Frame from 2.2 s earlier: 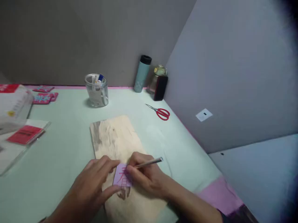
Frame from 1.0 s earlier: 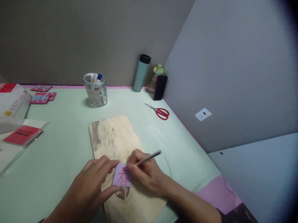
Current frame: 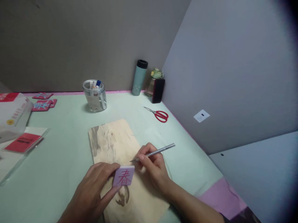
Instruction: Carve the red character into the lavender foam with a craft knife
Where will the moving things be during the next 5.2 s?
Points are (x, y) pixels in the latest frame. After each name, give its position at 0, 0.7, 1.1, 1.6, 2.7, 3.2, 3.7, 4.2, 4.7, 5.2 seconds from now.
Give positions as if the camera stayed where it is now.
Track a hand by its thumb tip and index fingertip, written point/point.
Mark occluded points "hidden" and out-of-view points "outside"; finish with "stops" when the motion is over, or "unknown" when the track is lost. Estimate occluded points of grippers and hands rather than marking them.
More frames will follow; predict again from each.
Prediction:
lavender foam square with red character: (124, 177) (125, 173) (124, 175) (126, 180) (119, 167) stops
silver craft knife: (153, 153) (151, 157) (152, 153) (151, 154) (150, 152) (148, 162) (145, 161) stops
left hand: (118, 183)/(118, 168) (122, 182)/(117, 165) (121, 185)/(117, 167) (125, 191)/(124, 160) (121, 174)/(115, 160) (115, 174)/(116, 158) stops
right hand: (139, 154)/(141, 160) (134, 159)/(139, 162) (137, 153)/(140, 158) (136, 154)/(139, 159) (135, 155)/(137, 158) (130, 168)/(135, 169) (129, 167)/(134, 170) stops

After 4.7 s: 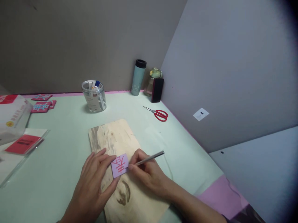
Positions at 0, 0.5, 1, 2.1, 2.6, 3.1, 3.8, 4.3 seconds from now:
lavender foam square with red character: (120, 166) (120, 166) (120, 166) (119, 166) (120, 173) stops
silver craft knife: (145, 160) (145, 160) (145, 159) (144, 161) (145, 160) (146, 160) (148, 165) (148, 166)
left hand: (115, 175)/(116, 158) (116, 174)/(116, 158) (116, 174)/(116, 158) (118, 175)/(116, 159) (121, 180)/(121, 159) (123, 181)/(119, 162) (120, 181)/(119, 162) (120, 181)/(119, 161)

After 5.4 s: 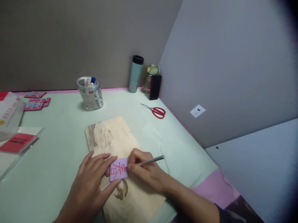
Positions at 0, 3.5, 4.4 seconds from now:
left hand: (118, 177)/(116, 158) (111, 189)/(110, 166) (119, 177)/(113, 155)

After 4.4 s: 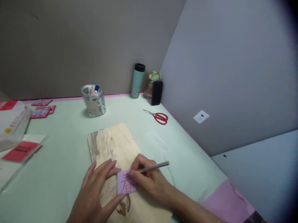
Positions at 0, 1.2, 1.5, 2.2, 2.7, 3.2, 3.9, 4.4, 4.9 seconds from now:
left hand: (121, 188)/(115, 163) (122, 188)/(116, 165) (122, 187)/(117, 164) (122, 188)/(117, 166) (119, 188)/(116, 165) (116, 181)/(118, 181) (122, 187)/(124, 164) (120, 189)/(120, 169) (120, 188)/(120, 169)
right hand: (129, 173)/(135, 177) (129, 169)/(137, 173) (129, 172)/(136, 176) (128, 174)/(134, 178) (130, 170)/(138, 173) (129, 179)/(136, 179) (133, 165)/(139, 169) (133, 167)/(139, 171) (132, 171)/(139, 174)

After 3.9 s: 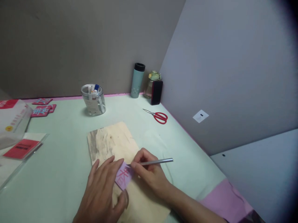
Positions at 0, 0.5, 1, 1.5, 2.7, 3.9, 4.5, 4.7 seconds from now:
lavender foam square with red character: (123, 176) (120, 177) (121, 178) (121, 177) (121, 177) (121, 180) (123, 182) (124, 182)
silver craft knife: (150, 163) (151, 164) (148, 166) (147, 170) (149, 166) (146, 167) stops
left hand: (121, 185)/(123, 163) (118, 187)/(119, 167) (118, 186)/(118, 167) (119, 186)/(119, 167) (119, 185)/(118, 167) (123, 194)/(116, 167) (124, 190)/(118, 172) (128, 192)/(118, 175)
right hand: (131, 163)/(137, 167) (131, 165)/(137, 169) (131, 169)/(137, 172) (131, 170)/(136, 175) (131, 169)/(137, 172) (128, 170)/(134, 174) (127, 172)/(133, 175) (127, 172)/(133, 175)

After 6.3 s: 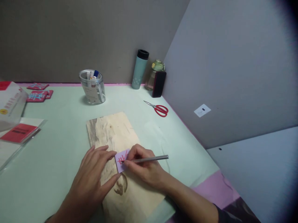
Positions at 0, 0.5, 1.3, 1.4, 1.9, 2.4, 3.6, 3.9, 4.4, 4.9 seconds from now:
silver craft knife: (145, 160) (143, 161) (142, 165) (142, 165) (142, 166) (142, 167) (146, 162) (144, 164) (145, 166) (147, 164)

